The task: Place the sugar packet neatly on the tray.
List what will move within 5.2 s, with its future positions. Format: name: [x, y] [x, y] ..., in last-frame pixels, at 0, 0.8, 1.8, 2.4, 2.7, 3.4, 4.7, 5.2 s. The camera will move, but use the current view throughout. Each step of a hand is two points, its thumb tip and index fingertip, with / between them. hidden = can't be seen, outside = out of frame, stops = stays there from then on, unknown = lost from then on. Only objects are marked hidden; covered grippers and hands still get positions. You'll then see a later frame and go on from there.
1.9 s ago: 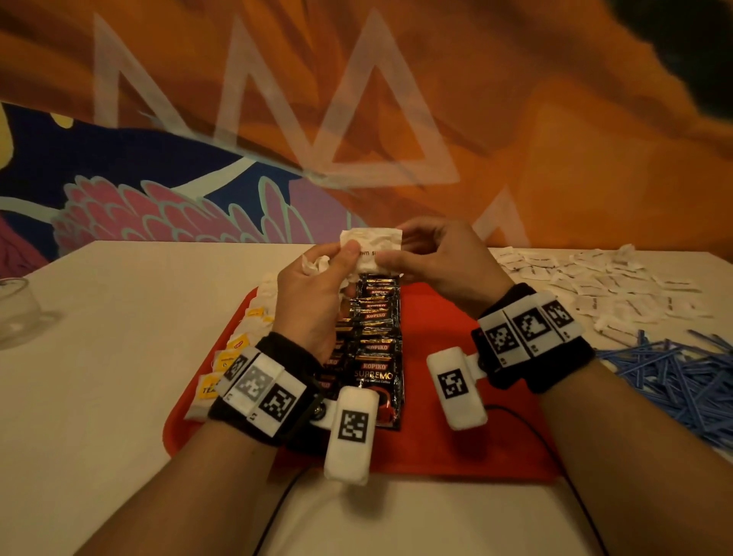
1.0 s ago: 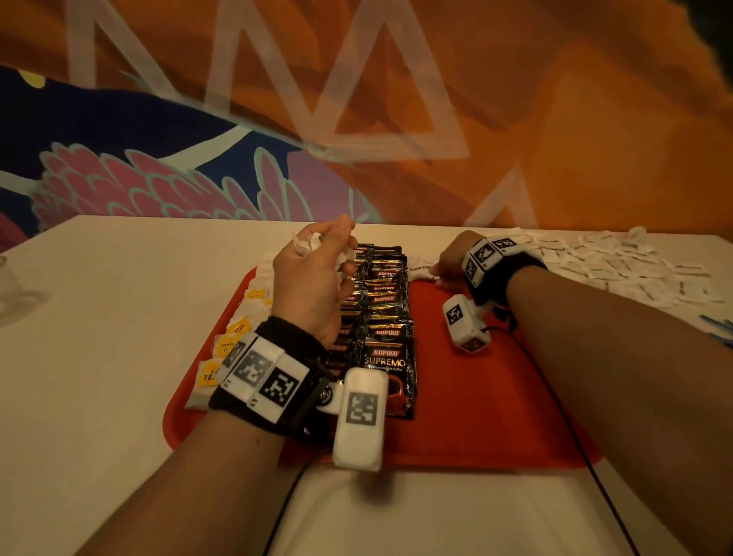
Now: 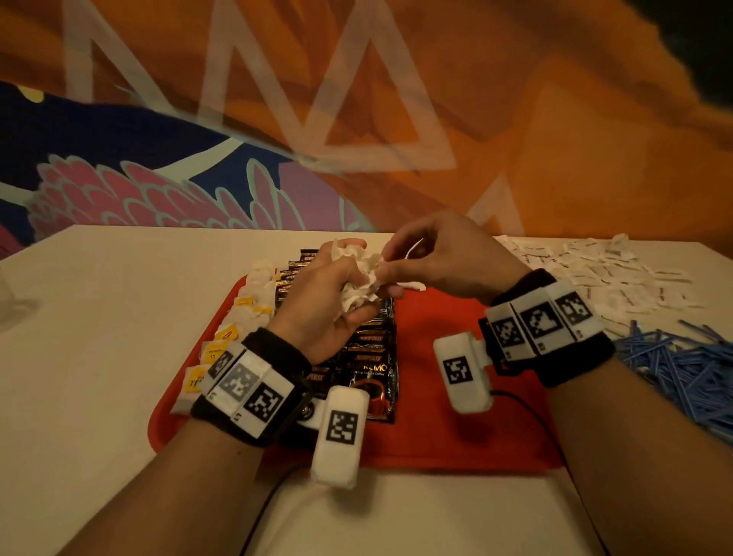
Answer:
white sugar packet: [369, 266] [375, 251] [428, 270] [426, 280] [426, 279] [436, 277] stops
bunch of white sugar packets: [355, 282] [328, 258] [305, 253] [301, 252] [301, 251] [350, 285] [329, 260] [321, 256]
left hand: [361, 282]/[367, 245] [363, 254]/[365, 253] [329, 231]/[344, 248] [326, 232]/[339, 247] [325, 232]/[339, 248] [339, 221]/[376, 257] [364, 247]/[364, 251] [352, 241]/[359, 246]
right hand: [373, 270]/[383, 265] [381, 237]/[385, 234] [439, 276]/[445, 274] [440, 283]/[448, 281] [425, 286]/[447, 274] [384, 243]/[392, 247] [361, 243]/[380, 237] [371, 265]/[374, 246]

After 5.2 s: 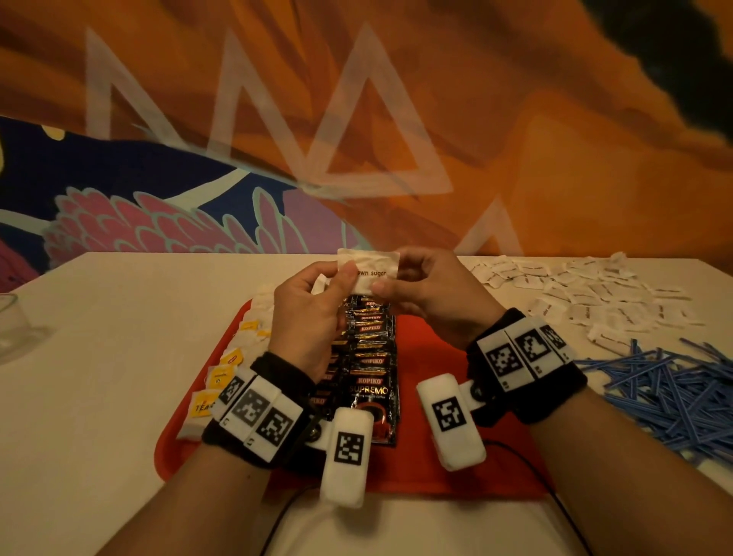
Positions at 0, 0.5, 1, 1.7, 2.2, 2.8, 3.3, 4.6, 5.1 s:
white sugar packet: [369, 271] [358, 279] [428, 289] [406, 301] [402, 305] [408, 303] stops
white sugar packet: hidden hidden hidden hidden hidden hidden [393, 232] [415, 218] [429, 282]
bunch of white sugar packets: [322, 283] [306, 280] [303, 279] [303, 280] [313, 286] [351, 307] [382, 241] [369, 218] [317, 200]
left hand: [351, 267]/[359, 273] [330, 253]/[342, 268] [320, 252]/[335, 266] [320, 255]/[335, 267] [317, 253]/[331, 269] [331, 255]/[362, 275] [382, 175]/[412, 215] [393, 193]/[407, 203] [345, 176]/[354, 189]
right hand: [370, 290]/[373, 272] [371, 287]/[367, 283] [436, 288]/[441, 289] [411, 305]/[421, 309] [404, 307]/[420, 300] [366, 285]/[365, 281] [393, 238]/[399, 237] [418, 214]/[411, 213] [431, 285]/[445, 294]

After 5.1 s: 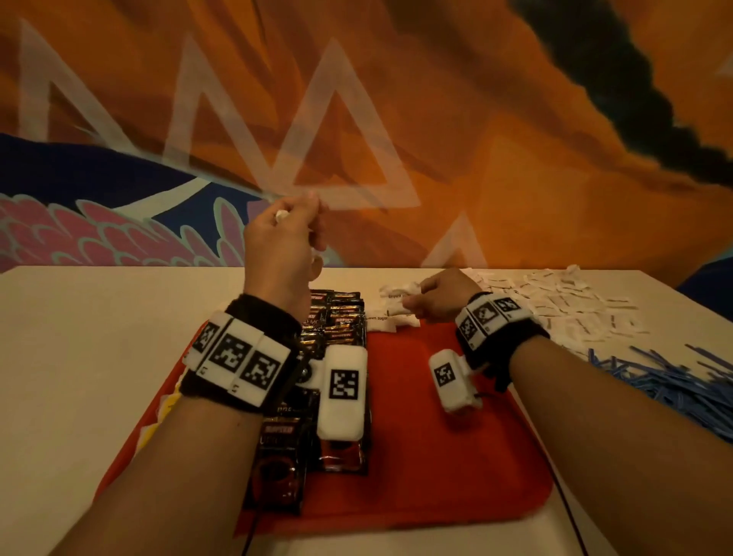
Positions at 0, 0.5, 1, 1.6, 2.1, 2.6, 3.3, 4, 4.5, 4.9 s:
white sugar packet: [400, 297] [406, 318] stops
white sugar packet: hidden hidden hidden [332, 246] [377, 246] [369, 238] [372, 234] [386, 314] [377, 320] [372, 326]
bunch of white sugar packets: [283, 217] [273, 212] [270, 214] [329, 273] hidden hidden hidden hidden hidden hidden
left hand: [313, 192]/[323, 206] [303, 188]/[314, 204] [301, 192]/[313, 205] [324, 203]/[359, 214] [373, 226]/[384, 246] [355, 225]/[355, 225] [357, 232]/[367, 208] [317, 216]/[325, 202] [315, 214]/[323, 200] [310, 211]/[324, 206]
right hand: [401, 300]/[416, 309] [402, 316]/[428, 312] [397, 321]/[399, 307] [376, 234]/[378, 236] [373, 249]/[379, 245] [374, 245]/[391, 217] [385, 242]/[383, 232] [398, 315]/[402, 320] [380, 325]/[406, 317] [381, 333]/[375, 320]

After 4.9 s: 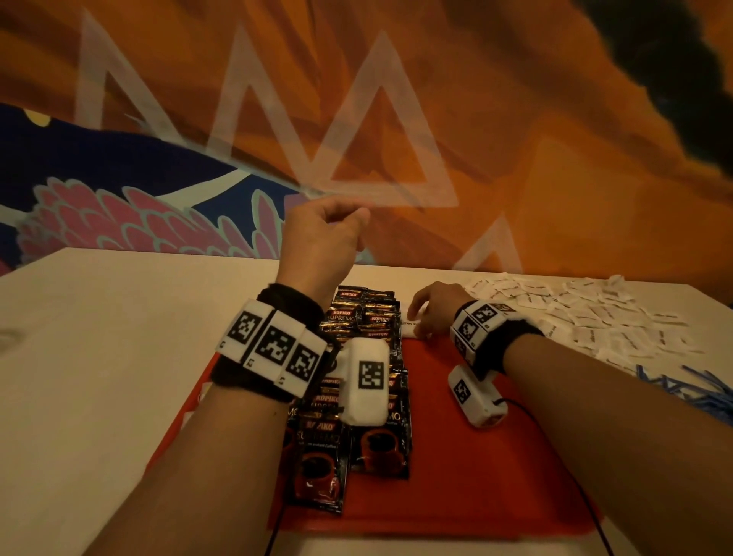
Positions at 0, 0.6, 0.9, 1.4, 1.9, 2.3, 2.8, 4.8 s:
white sugar packet: hidden [375, 271] [406, 263] [422, 253] [446, 250] [438, 247] [445, 318] [447, 325]
left hand: [361, 207]/[375, 202] [330, 179]/[391, 223] [402, 201]/[429, 248] [399, 230]/[401, 233] [417, 249]/[435, 232] [414, 242]/[424, 211] [386, 219]/[394, 191] [420, 184]/[427, 183]
right hand: [416, 334]/[410, 320] [382, 278]/[385, 257] [403, 259]/[400, 269] [408, 263]/[419, 249] [429, 246]/[417, 243] [434, 255]/[431, 260] [446, 320]/[461, 327] [506, 284]/[499, 285]

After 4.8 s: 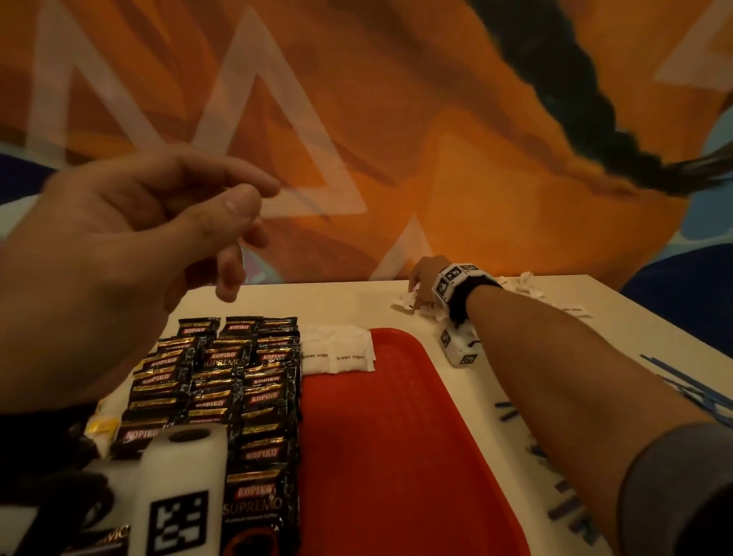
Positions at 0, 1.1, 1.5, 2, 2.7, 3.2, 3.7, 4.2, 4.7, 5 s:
white sugar packet: hidden hidden [239, 242] [247, 250] [254, 235] [245, 237] [324, 341] [320, 363] [314, 370] [314, 370]
bunch of white sugar packets: [412, 302] [229, 271] [215, 259] [235, 286] [189, 246] [182, 247] [163, 248] [157, 247] [171, 258] [214, 267]
left hand: [206, 196]/[257, 192] [217, 204]/[257, 215] [211, 217]/[234, 200] [298, 263]/[302, 264] [258, 228]/[266, 225] [244, 217]/[253, 228] [175, 171]/[193, 201] [166, 166]/[188, 200] [181, 177]/[199, 212] [208, 203]/[244, 236]
right hand: [423, 292]/[416, 294] [224, 302]/[218, 237] [253, 252]/[237, 241] [288, 230]/[275, 215] [303, 231]/[292, 221] [278, 256]/[278, 234] [338, 338]/[349, 339] [322, 363]/[347, 357] [334, 378]/[322, 363] [291, 281]/[293, 283]

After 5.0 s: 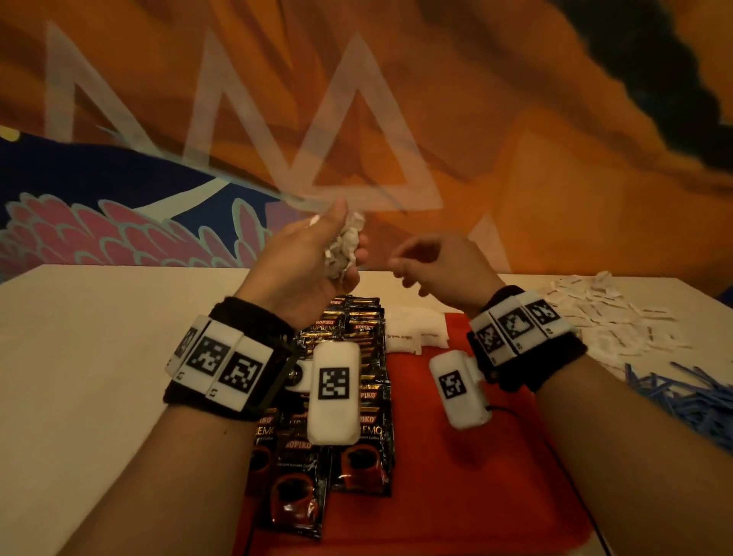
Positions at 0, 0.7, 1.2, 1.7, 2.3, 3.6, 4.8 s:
white sugar packet: hidden [402, 239] [389, 226] [397, 230] [429, 332] [437, 338] [437, 338]
bunch of white sugar packets: [342, 246] [353, 267] [337, 241] [332, 236] [327, 237] [350, 259] [340, 238]
left hand: [344, 198]/[364, 224] [380, 230]/[393, 240] [383, 226]/[384, 232] [374, 222]/[374, 218] [358, 211]/[358, 220] [336, 176]/[380, 225] [371, 221]/[366, 231]
right hand: [389, 262]/[391, 264] [415, 232]/[413, 234] [393, 241]/[394, 213] [408, 238]/[409, 231] [441, 335]/[445, 336] [388, 258]/[390, 249] [425, 211]/[425, 215]

